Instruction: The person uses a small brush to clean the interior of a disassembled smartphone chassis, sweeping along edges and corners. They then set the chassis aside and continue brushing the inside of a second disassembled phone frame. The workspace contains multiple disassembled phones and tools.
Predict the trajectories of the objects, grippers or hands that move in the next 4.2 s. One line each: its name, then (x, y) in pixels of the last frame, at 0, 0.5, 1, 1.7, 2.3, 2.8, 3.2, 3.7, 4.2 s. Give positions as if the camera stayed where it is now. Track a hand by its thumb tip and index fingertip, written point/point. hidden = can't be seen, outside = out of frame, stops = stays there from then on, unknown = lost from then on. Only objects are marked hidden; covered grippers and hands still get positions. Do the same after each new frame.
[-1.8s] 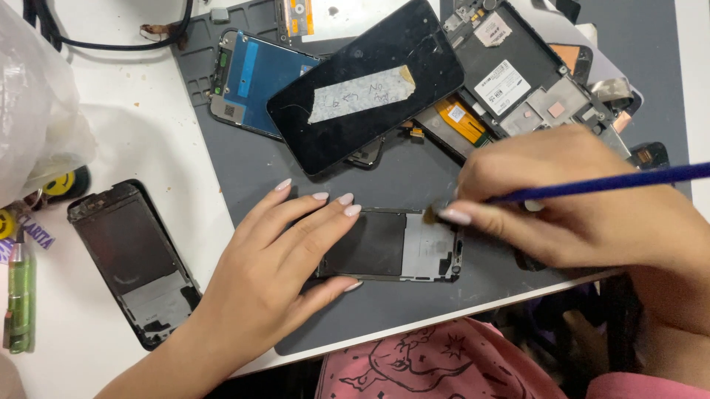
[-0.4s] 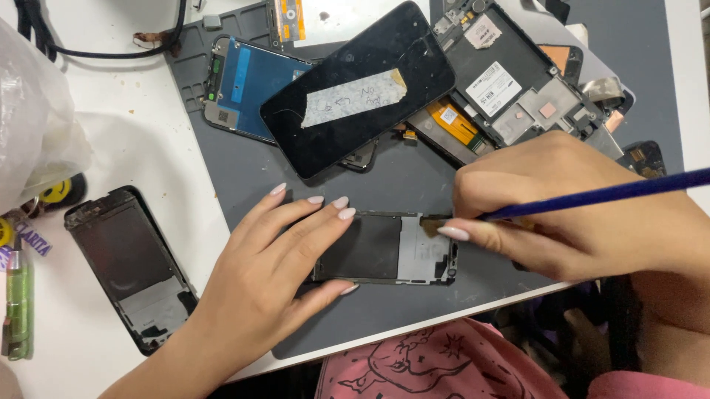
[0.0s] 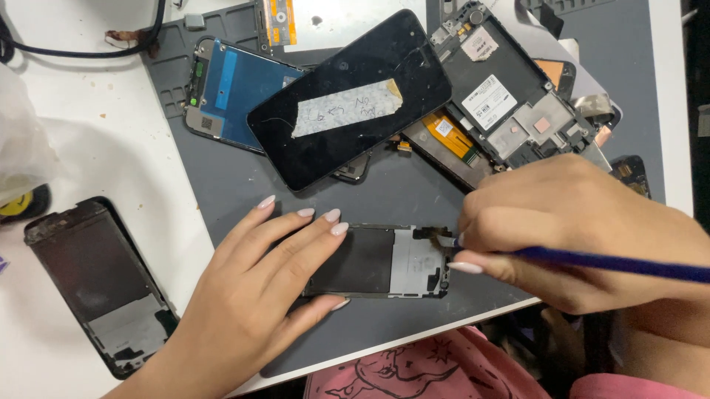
small blue-handled brush: (577, 260) (562, 237) (549, 241) (561, 233) (560, 252) (565, 252) (569, 233) (566, 256) (556, 267)
right hand: (462, 264)/(510, 259) (447, 244)/(469, 247) (462, 255)/(472, 251) (475, 247)/(496, 245) (464, 269)/(481, 265) (473, 264)/(488, 265) (471, 242)/(485, 238) (472, 268)/(477, 265) (457, 276)/(464, 266)

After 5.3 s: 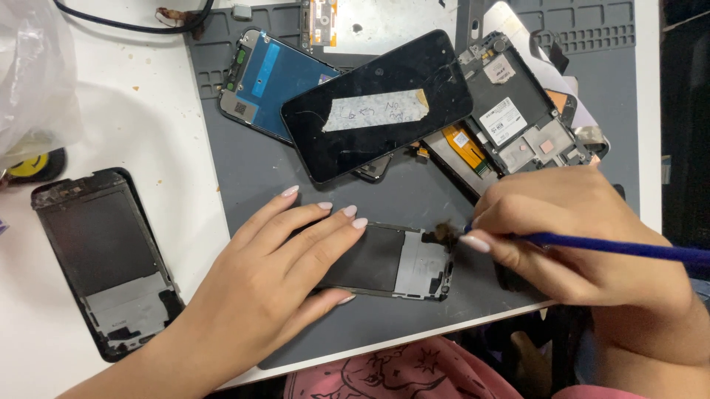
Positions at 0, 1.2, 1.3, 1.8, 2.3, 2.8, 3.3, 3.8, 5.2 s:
small blue-handled brush: (579, 244) (574, 255) (574, 257) (588, 257) (588, 248) (589, 249) (584, 259) (578, 256) (558, 294)
right hand: (473, 240)/(486, 246) (468, 256)/(477, 252) (472, 260)/(486, 259) (482, 262)/(496, 264) (475, 257)/(489, 260) (478, 260)/(498, 262) (481, 275)/(511, 283) (474, 275)/(516, 287) (442, 305)/(464, 304)

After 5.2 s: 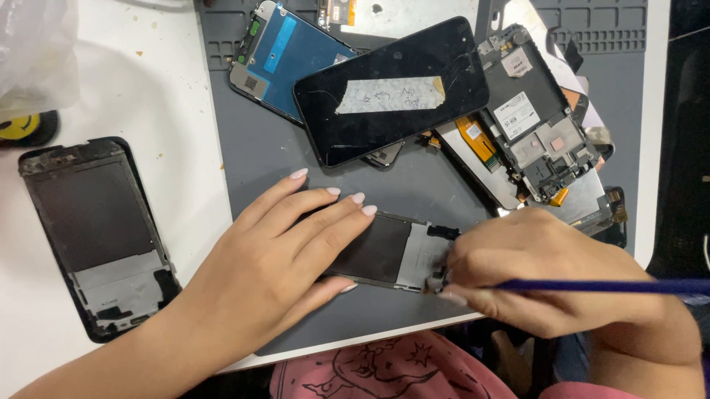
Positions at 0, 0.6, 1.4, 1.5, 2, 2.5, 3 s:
small blue-handled brush: (572, 286) (556, 244) (555, 228) (554, 247) (531, 276) (507, 294) (510, 260)
left hand: (355, 279)/(369, 215) (352, 280)/(368, 216) (349, 284)/(365, 216) (348, 285)/(363, 218) (347, 287)/(361, 216) (341, 287)/(358, 220) (341, 291)/(356, 222)
right hand: (453, 294)/(473, 294) (451, 251)/(464, 255) (476, 222)/(485, 230) (471, 243)/(491, 255) (469, 284)/(468, 280) (456, 305)/(451, 295) (467, 265)/(466, 270)

